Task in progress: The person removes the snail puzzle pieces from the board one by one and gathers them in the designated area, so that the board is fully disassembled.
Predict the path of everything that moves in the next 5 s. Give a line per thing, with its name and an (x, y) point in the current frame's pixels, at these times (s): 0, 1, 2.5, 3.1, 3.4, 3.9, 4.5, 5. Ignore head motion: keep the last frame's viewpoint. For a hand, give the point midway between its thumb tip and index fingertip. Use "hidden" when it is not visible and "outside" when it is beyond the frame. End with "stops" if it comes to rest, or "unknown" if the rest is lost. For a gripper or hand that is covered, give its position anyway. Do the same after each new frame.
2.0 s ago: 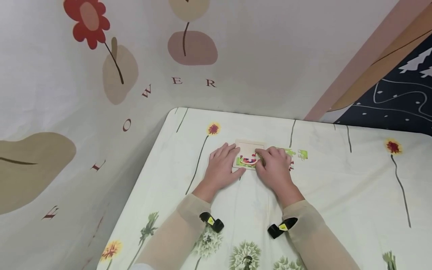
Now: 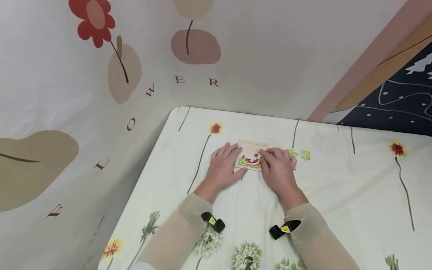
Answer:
white and green puzzle edge piece: (259, 155) (277, 157) (304, 167) stops
right hand: (255, 154) (275, 156) (303, 169) (281, 161) (257, 161) (235, 159) stops

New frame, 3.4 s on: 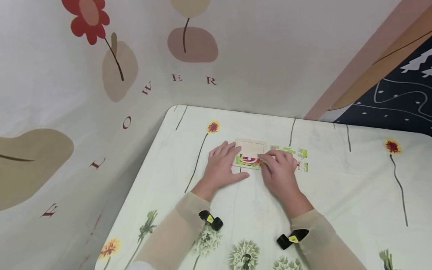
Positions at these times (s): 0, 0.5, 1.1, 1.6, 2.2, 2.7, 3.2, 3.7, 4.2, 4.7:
green puzzle corner piece: (240, 160) (239, 159) (239, 159) (239, 159) (239, 159) (249, 162) (268, 170) (272, 172) stops
right hand: (254, 159) (232, 158) (233, 157) (233, 157) (234, 158) (244, 160) (263, 169) (268, 171) (269, 169) (270, 165)

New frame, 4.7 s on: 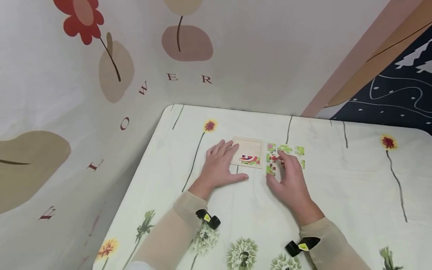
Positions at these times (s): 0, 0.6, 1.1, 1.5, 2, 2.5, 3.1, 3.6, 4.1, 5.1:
red-striped puzzle edge piece: (246, 159) (246, 158) (246, 159) (246, 159) (246, 158) (246, 158) (246, 159) (244, 159) (257, 159) (286, 170)
right hand: (267, 163) (240, 156) (242, 160) (241, 160) (241, 160) (241, 160) (240, 159) (240, 160) (254, 161) (283, 173)

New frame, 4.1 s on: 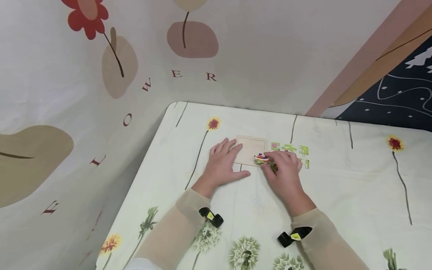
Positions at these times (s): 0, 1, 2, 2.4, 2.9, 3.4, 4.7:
red-striped puzzle edge piece: (261, 158) (289, 171) (287, 173) (289, 173) stops
right hand: (257, 161) (286, 173) (272, 169) (263, 164) (250, 161) (250, 159) (254, 159)

